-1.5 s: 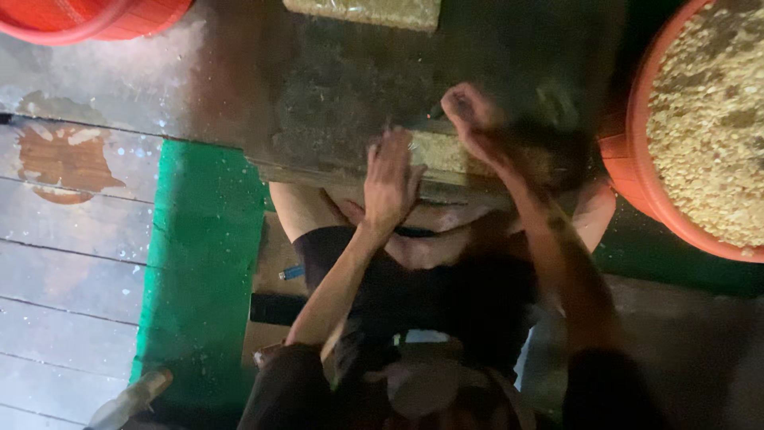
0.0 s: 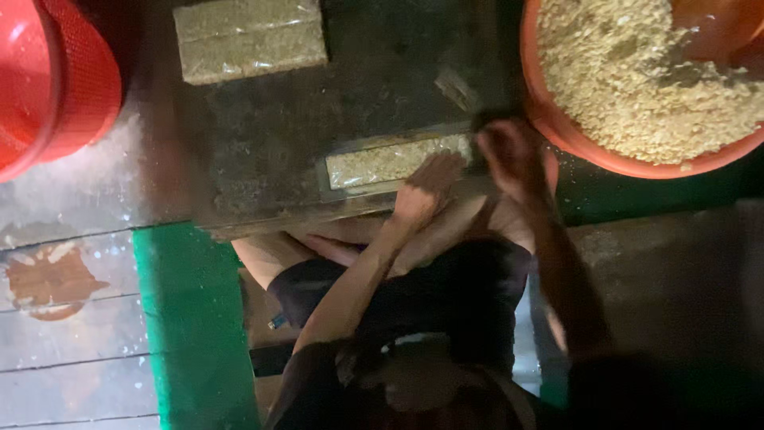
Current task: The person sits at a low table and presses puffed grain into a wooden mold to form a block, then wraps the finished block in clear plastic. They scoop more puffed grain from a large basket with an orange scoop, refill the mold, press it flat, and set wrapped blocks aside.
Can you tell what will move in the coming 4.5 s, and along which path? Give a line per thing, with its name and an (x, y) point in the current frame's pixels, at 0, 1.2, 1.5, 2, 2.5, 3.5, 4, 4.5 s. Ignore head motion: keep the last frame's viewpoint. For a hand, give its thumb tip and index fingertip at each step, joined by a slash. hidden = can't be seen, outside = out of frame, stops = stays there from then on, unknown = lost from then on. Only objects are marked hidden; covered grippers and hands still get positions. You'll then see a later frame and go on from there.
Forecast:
rectangular wooden mold: (400, 166) (400, 166) (400, 166) (400, 166) (404, 158) (405, 157) (280, 101) (260, 91)
plastic-wrapped grain block: (399, 161) (399, 161) (399, 161) (399, 161) (399, 161) (403, 154) (278, 99) (257, 89)
left hand: (452, 179)/(462, 153) (443, 192)/(460, 152) (441, 187)/(454, 155) (449, 192)/(463, 158) (359, 199)/(327, 131) (357, 191)/(324, 133) (246, 138)/(206, 113) (214, 140)/(173, 115)
right hand: (482, 142)/(482, 137) (470, 162)/(472, 156) (467, 140)/(472, 137) outside (443, 101)/(449, 73) (516, 131)/(517, 127) (372, 83)/(366, 83) (373, 84)/(374, 68)

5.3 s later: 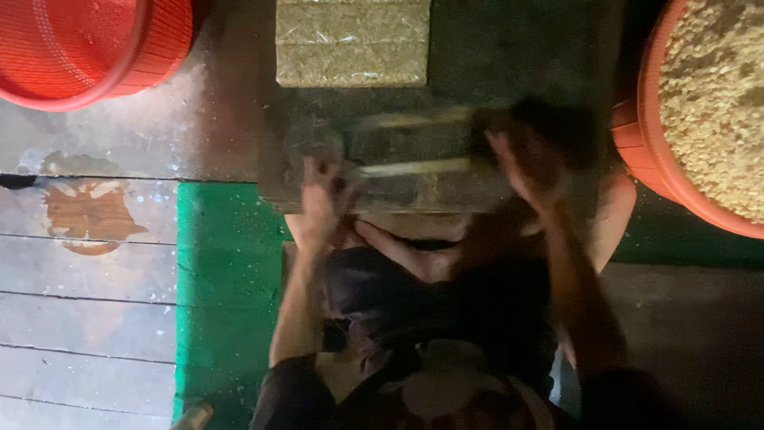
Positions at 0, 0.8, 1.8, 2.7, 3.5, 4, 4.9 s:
rectangular wooden mold: (412, 143) (487, 172) stops
clear plastic sheet: hidden hidden (443, 214) (455, 221) (475, 190) (494, 163) (492, 174)
left hand: (354, 181)/(340, 157) (360, 226)/(338, 203) (435, 202)/(424, 203) (454, 197)/(456, 185) (444, 179)/(438, 167) (450, 164)/(476, 156) (421, 177)/(397, 135)
right hand: (502, 142)/(505, 131) (559, 308)/(592, 298) (472, 216)/(477, 188) (498, 169)/(487, 166) (531, 129)/(524, 129) (548, 118)/(542, 107) (576, 159)/(582, 150)

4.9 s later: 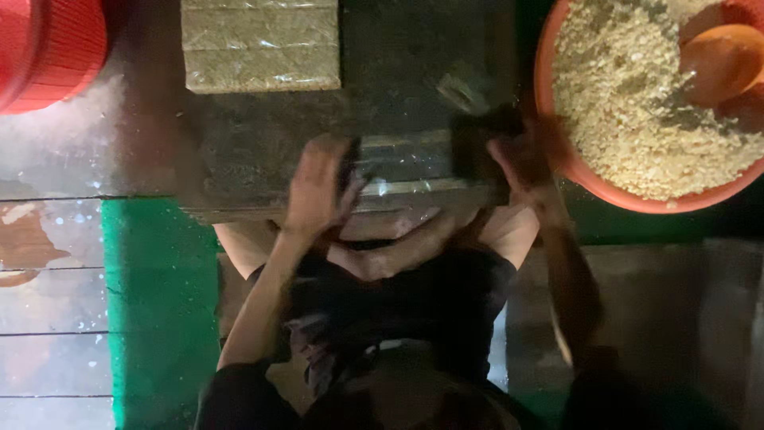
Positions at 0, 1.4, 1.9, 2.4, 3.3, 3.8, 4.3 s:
clear plastic sheet: (420, 170) (396, 163) (399, 163) (415, 175) (415, 175) (401, 164) (419, 141)
orange plastic scoop: (720, 64) (720, 64) (720, 64) (720, 64) (750, 79) hidden hidden
left hand: (353, 177)/(324, 136) (425, 155)/(421, 145) (332, 144)/(308, 128) (340, 199)/(329, 195) (332, 193)/(336, 185) (441, 173)/(439, 167) (438, 178)/(446, 156)
right hand: (499, 152)/(504, 143) (463, 166)/(448, 149) (355, 168)/(357, 163) (693, 21)/(682, 24) (718, 77)/(723, 89) unknown

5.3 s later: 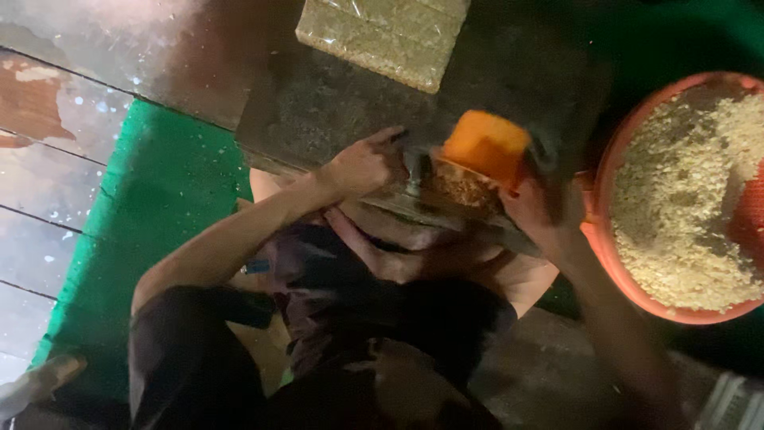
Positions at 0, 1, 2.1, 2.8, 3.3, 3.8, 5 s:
clear plastic sheet: (460, 191) (460, 191) (460, 191) (460, 191) (448, 200) (435, 195) (447, 206)
orange plastic scoop: (485, 148) (508, 180) (754, 237) stops
left hand: (391, 184)/(401, 174) (435, 155)/(433, 144) (383, 208)/(397, 142) (385, 197)/(385, 190) (394, 188)/(389, 171) (407, 147)/(419, 148) (410, 196)/(415, 183)
right hand: (503, 175)/(519, 179) (515, 210)/(520, 200) (505, 217)/(497, 201) (395, 188)/(390, 188) (468, 220)/(457, 200) (477, 219)/(470, 207) (663, 184)/(724, 166)

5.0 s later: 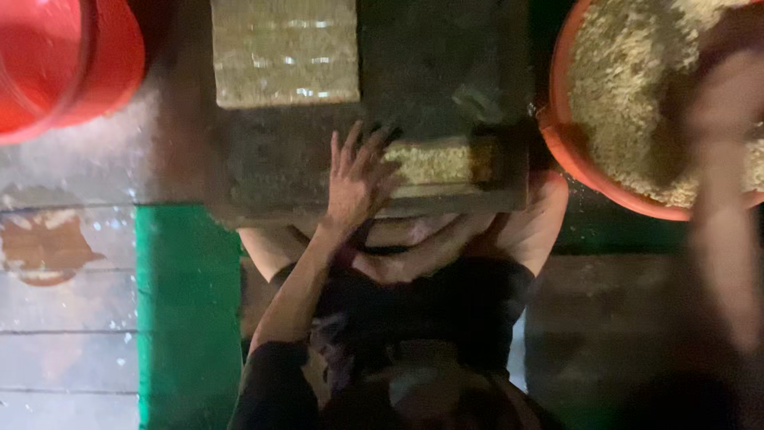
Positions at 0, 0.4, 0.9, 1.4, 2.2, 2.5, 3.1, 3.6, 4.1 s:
left hand: (397, 182)/(395, 167) (368, 193)/(336, 150) (340, 192)/(333, 166) (380, 156)/(378, 141) (343, 128)/(355, 128) (344, 133)/(356, 139) (348, 152)/(351, 149) (355, 147)/(355, 145) (360, 127)/(350, 102)
right hand: (643, 60)/(703, 10) (387, 194)/(401, 151) (372, 193)/(373, 154) (418, 190)/(446, 146) (356, 219)/(354, 168) (351, 215)/(354, 164) (422, 196)/(448, 149) (379, 206)/(392, 155) (426, 200)/(446, 151)

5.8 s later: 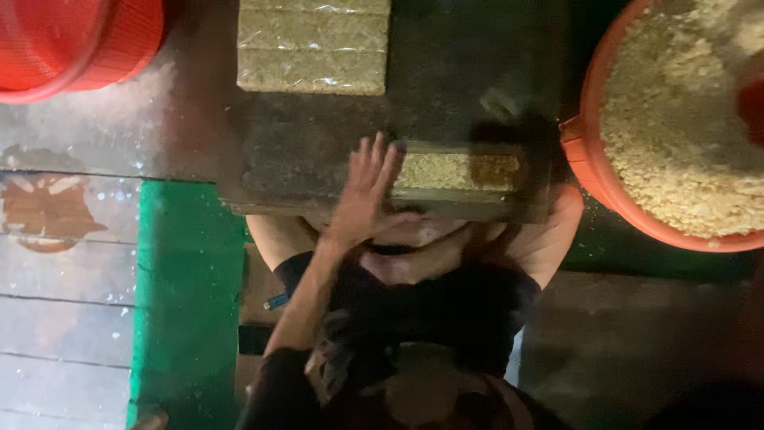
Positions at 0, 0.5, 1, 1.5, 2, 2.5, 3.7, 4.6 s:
clear plastic sheet: (448, 174) (440, 170) (441, 170) (442, 158) (441, 156) (449, 161) (440, 159) (440, 160)
left hand: (410, 201)/(387, 150) (433, 231)/(449, 191) (377, 210)/(392, 171) (401, 154)/(402, 136) (424, 173)/(418, 139) (392, 175)/(388, 145) (387, 184)/(394, 172) (397, 188)/(409, 170)

